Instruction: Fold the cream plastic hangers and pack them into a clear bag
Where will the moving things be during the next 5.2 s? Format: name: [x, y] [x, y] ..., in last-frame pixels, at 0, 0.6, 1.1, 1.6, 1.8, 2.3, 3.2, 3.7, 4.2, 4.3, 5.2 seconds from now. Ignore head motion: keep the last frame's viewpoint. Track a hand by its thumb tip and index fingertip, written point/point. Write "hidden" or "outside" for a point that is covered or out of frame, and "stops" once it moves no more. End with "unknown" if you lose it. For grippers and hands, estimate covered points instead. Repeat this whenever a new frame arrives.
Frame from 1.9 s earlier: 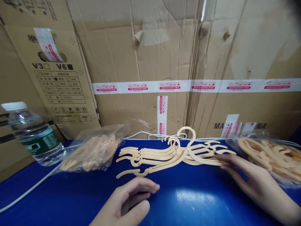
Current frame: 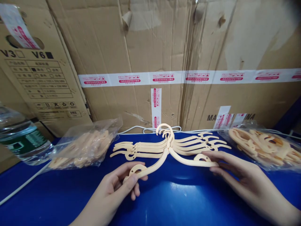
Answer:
cream plastic folding hanger: [168, 151] [174, 195] [167, 200] [168, 191] [170, 193] [171, 194] [170, 199] [173, 199] stops
left hand: [144, 172]/[146, 168] [147, 178]/[144, 165] [150, 185]/[138, 165] [154, 210]/[160, 184] outside/[164, 189] [157, 220]/[164, 181] outside/[167, 190] [154, 216]/[163, 184] [149, 202]/[154, 206] [150, 201]/[151, 209] [141, 192]/[152, 195]
right hand: [213, 166]/[204, 153] [203, 170]/[194, 146] outside/[182, 202] outside/[184, 200] outside/[183, 200] outside/[184, 199] outside/[174, 202] outside/[175, 189] outside/[174, 194] outside/[174, 194] outside/[177, 196]

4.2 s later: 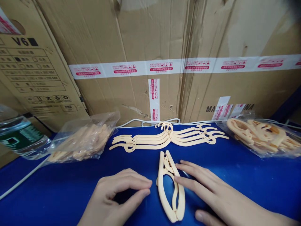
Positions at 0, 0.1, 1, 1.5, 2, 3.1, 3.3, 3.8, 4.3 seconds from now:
cream plastic folding hanger: [171, 186] [171, 186] [171, 186] [171, 186] [167, 182] stops
left hand: [148, 189]/[153, 193] [149, 189]/[150, 196] [140, 180]/[151, 183] [149, 198]/[156, 194] [145, 196]/[159, 185] [143, 190]/[158, 183] [142, 191]/[157, 184] [140, 182]/[148, 171] [140, 182]/[149, 170]
right hand: [194, 212]/[172, 181] [194, 212]/[172, 181] [194, 211]/[175, 184] [194, 206]/[179, 185] [194, 208]/[174, 182] [194, 214]/[173, 182] [194, 213]/[173, 181] [213, 160]/[214, 168] [213, 144]/[210, 146]

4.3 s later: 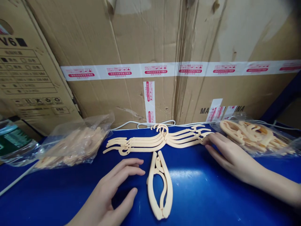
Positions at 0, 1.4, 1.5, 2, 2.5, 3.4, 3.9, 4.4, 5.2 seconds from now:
cream plastic folding hanger: [166, 143] [167, 143] [167, 143] [173, 130] [179, 130] [160, 149] [158, 144] [162, 154] [162, 198]
left hand: [134, 187]/[143, 174] [134, 187]/[145, 177] [134, 186]/[144, 176] [131, 174]/[137, 163] [125, 162]/[120, 141] [135, 169]/[138, 166] [135, 170]/[139, 159] [131, 166]/[131, 162] [142, 180]/[137, 159]
right hand: [206, 146]/[204, 148] [201, 149]/[195, 148] [201, 149]/[197, 150] [205, 143]/[205, 143] [211, 143]/[204, 141] [219, 163]/[194, 152] [212, 162]/[199, 153] [206, 152]/[197, 144] [193, 193]/[186, 179]

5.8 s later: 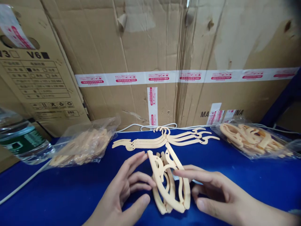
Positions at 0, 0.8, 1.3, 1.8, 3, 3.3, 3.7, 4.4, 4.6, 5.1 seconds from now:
cream plastic folding hanger: [163, 190] [163, 190] [163, 190] [163, 190] [157, 177] [156, 174] [154, 173] stops
cream plastic folding hanger: [172, 179] [173, 177] [171, 174] [171, 185] [182, 175] [178, 172] [177, 172] stops
left hand: [150, 191]/[144, 154] [161, 211]/[171, 175] [157, 225]/[164, 175] [156, 215]/[171, 185] unknown
right hand: [196, 203]/[176, 174] [207, 218]/[181, 176] [207, 221]/[179, 175] outside/[180, 188] [197, 192]/[180, 172] [196, 192]/[177, 173] [196, 206]/[175, 185] [197, 197]/[178, 177] [199, 194]/[179, 171] [198, 195]/[178, 173]

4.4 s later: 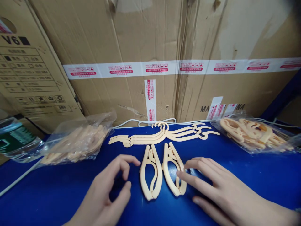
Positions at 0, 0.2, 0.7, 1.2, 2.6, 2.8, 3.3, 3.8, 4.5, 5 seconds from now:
cream plastic folding hanger: [166, 136] [166, 136] [166, 136] [166, 136] [166, 136] [166, 136] [166, 136] [166, 137] [170, 127] [174, 129]
left hand: [128, 181]/[128, 184] [130, 178]/[130, 178] [136, 183]/[133, 185] [136, 181]/[134, 183] [135, 175]/[136, 177] [134, 174]/[136, 174] [134, 174]/[137, 175] [134, 176]/[137, 177] [133, 170]/[135, 161] [129, 162]/[121, 142]
right hand: [196, 195]/[176, 174] [197, 191]/[177, 168] [196, 192]/[176, 170] [196, 192]/[175, 169] [198, 184]/[181, 164] [198, 159]/[188, 144] [199, 149]/[192, 134] [200, 148]/[190, 141] [204, 139]/[204, 140] [208, 149]/[202, 143]

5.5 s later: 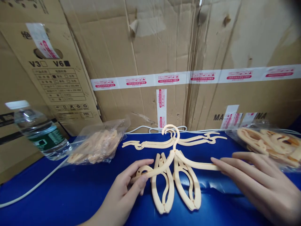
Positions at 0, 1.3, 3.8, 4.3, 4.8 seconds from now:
cream plastic folding hanger: [175, 153] [181, 165] [188, 187] [208, 172] [210, 178]
left hand: [149, 171]/[154, 163] [151, 172]/[149, 162] [170, 223]/[187, 197] outside/[173, 201] outside/[190, 217]

